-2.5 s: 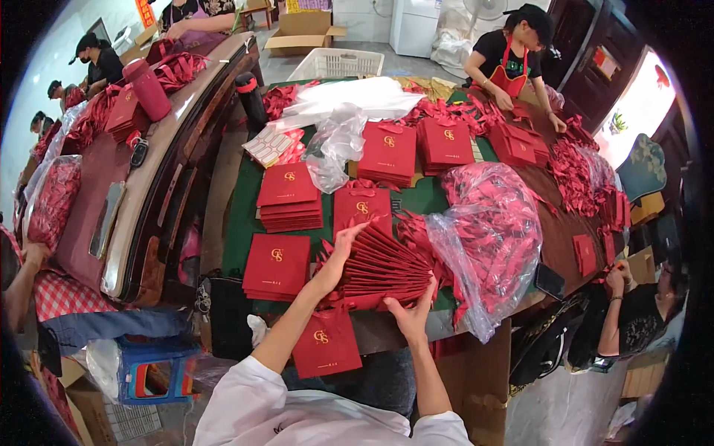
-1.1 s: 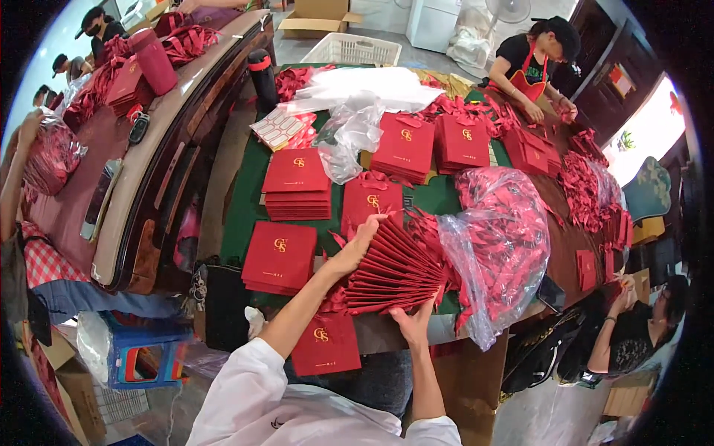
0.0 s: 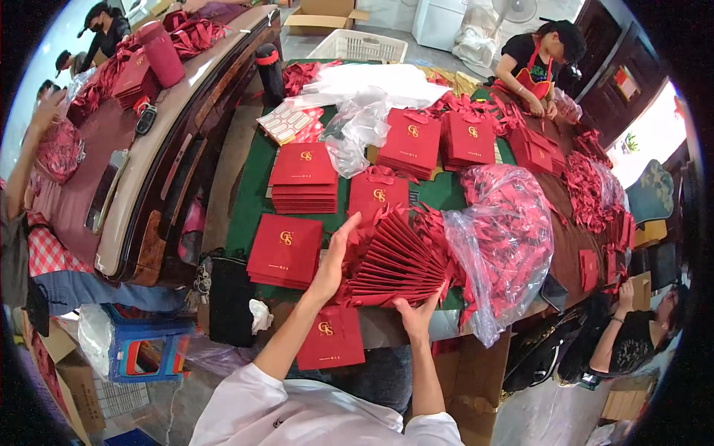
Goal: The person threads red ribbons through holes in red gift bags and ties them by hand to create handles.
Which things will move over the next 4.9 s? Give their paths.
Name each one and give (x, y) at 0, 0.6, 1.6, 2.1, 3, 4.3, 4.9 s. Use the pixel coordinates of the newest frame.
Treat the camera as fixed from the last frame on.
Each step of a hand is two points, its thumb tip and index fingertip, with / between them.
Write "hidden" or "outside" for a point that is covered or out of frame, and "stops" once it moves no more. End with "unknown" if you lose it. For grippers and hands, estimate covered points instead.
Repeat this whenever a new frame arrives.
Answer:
thick stack of red gift bags with ribbon handles: (395, 264) (391, 260) (388, 274) (390, 273) (393, 277) stops
thin stack of red gift bags with ribbon handles: (378, 197) (378, 197) (378, 197) (378, 197) (378, 202) (394, 243) (392, 253)
left hand: (342, 235)/(355, 214) (358, 211)/(382, 204) (374, 294)/(360, 241) (374, 294)/(362, 248) (375, 298)/(365, 249) (376, 299)/(370, 252) (375, 300)/(364, 229)
right hand: (391, 300)/(435, 270) (390, 292)/(432, 269) (385, 297)/(426, 266) (411, 293)/(428, 264) (395, 216)/(410, 218) (425, 250)/(424, 243) (428, 257)/(407, 254)

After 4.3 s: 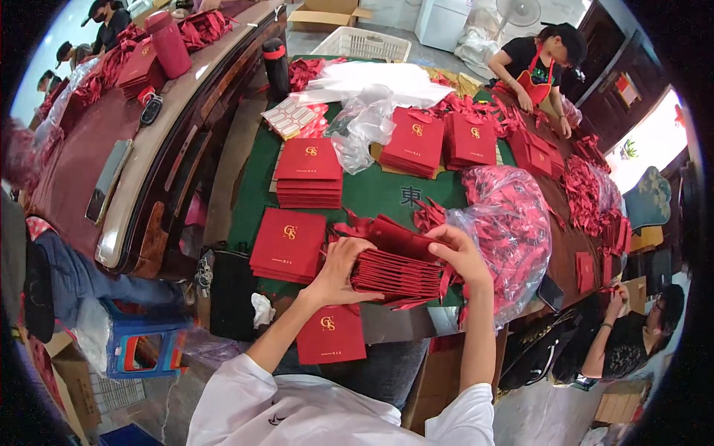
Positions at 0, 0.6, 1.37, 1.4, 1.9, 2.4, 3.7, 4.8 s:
thick stack of red gift bags with ribbon handles: (395, 277) (396, 275) (393, 272) (394, 272) (386, 271) (381, 269) (379, 267) (389, 269)
left hand: (379, 295)/(374, 247) (378, 295)/(369, 225) (378, 297)/(369, 227) (376, 297)/(367, 227) (369, 296)/(363, 234) (363, 297)/(354, 231) (360, 297)/(354, 232) (367, 289)/(354, 227)
right hand: (428, 247)/(426, 240) (431, 254)/(410, 251) (444, 263)/(420, 246) (444, 263)/(421, 246) (439, 268)/(422, 249) (422, 304)/(425, 295) (428, 293)/(429, 280) (423, 300)/(420, 253)

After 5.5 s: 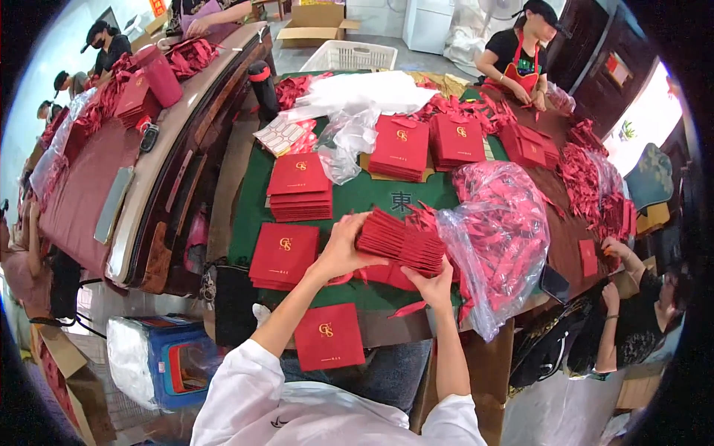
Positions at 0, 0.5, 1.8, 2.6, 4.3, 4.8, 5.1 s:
thick stack of red gift bags with ribbon handles: (400, 245) (401, 223) (385, 294) (384, 298) (360, 335) (364, 336) (366, 340)
left hand: (382, 261)/(372, 215) (376, 252)/(373, 238) (371, 287)/(359, 264) (377, 289)/(374, 275) (350, 328)/(357, 299) (363, 331)/(365, 292) (364, 335)/(364, 292)
right hand: (403, 268)/(417, 246) (414, 250)/(434, 238) (405, 263)/(403, 259) (404, 259)/(404, 256) (421, 273)/(419, 265) (391, 307)/(397, 301) (393, 302)/(396, 297)

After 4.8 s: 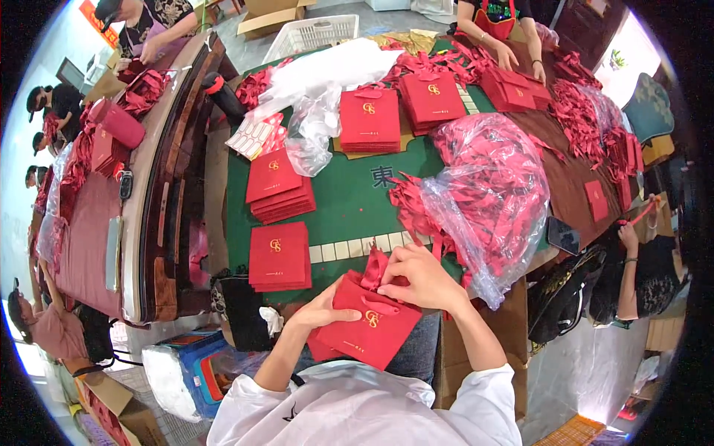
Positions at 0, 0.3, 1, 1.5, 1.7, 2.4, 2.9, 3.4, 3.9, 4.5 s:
thick stack of red gift bags with ribbon handles: (366, 321) (369, 324) (366, 325) (344, 293) (341, 273) (383, 145) (481, 83) (469, 92) (459, 94) (482, 92)
red ribbon: hidden (380, 285) (384, 262) (419, 272) (418, 276) (411, 276) (416, 279) (410, 281) (409, 284) (421, 279)
left hand: (362, 318)/(361, 276) (364, 321)/(361, 275) (361, 323)/(362, 281) (324, 285)/(335, 262) (312, 270)/(327, 255) (350, 139)/(362, 135) (465, 70)/(461, 73) (466, 86)/(432, 83) (458, 95)/(429, 91) (475, 89)/(458, 66)
right hand: (383, 292)/(390, 284) (385, 286)/(388, 280) (398, 244)/(394, 240) (428, 259)/(428, 254) (423, 274)/(423, 269) (427, 277)/(428, 271) (429, 280)/(431, 272) (428, 285)/(431, 273) (430, 287)/(433, 273) (438, 278)/(438, 273)

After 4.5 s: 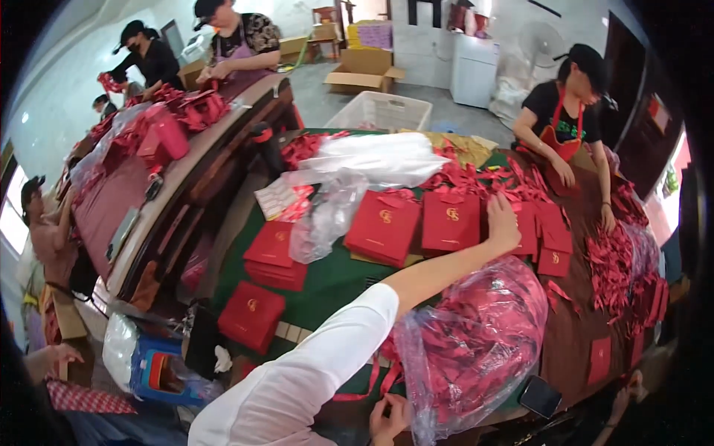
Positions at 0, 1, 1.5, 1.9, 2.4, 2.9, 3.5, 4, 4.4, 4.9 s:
single red gift bag with gold logo: hidden (270, 391) (271, 398) (298, 372) (308, 376) (298, 393) (292, 404) (294, 408) stops
red ribbon: (366, 392) (355, 391) (350, 391) (365, 398) (356, 402) (327, 400) (319, 396) (316, 398) (319, 397) (326, 409)
left hand: (505, 217)/(495, 187) (290, 421)/(300, 395) (275, 408)/(290, 400) (305, 388)/(317, 374) (327, 367)/(322, 341) (321, 388)/(319, 364) (310, 389)/(313, 380) (307, 388)/(312, 384) (305, 393)/(311, 389) (307, 401)/(314, 395)
right hand: (383, 398)/(385, 394) (342, 393)/(347, 382) (344, 396)/(344, 388) (357, 407)/(357, 401) (357, 405)/(357, 399) (329, 404)/(333, 402) (321, 399)/(326, 399) stops

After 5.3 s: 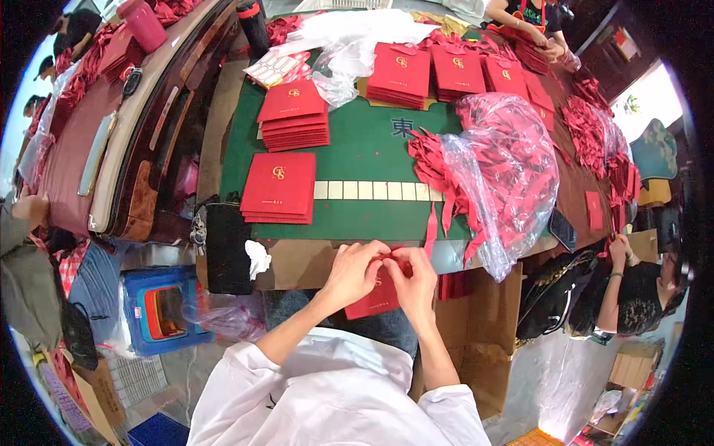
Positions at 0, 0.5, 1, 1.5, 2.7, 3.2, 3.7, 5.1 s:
single red gift bag with gold logo: (373, 284) (360, 275) (370, 274) (363, 274) (359, 264) (359, 264) (358, 264) (377, 274)
red ribbon: (393, 260) (402, 279) (400, 276) (401, 261) (398, 273) (386, 251) (382, 247) (387, 241)
left hand: (378, 262)/(385, 252) (383, 263)/(386, 259) (382, 258)/(382, 251) (375, 253)/(372, 245) (384, 313)/(383, 304) (360, 285)/(352, 274) (333, 261)/(324, 243) (353, 256)/(355, 249)
right hand: (390, 260)/(397, 254) (401, 251)/(401, 249) (390, 243)/(388, 246) (422, 235)/(416, 232) (397, 269)/(399, 269) (375, 284)/(376, 272) (368, 273)/(373, 270) (366, 262)/(371, 262)

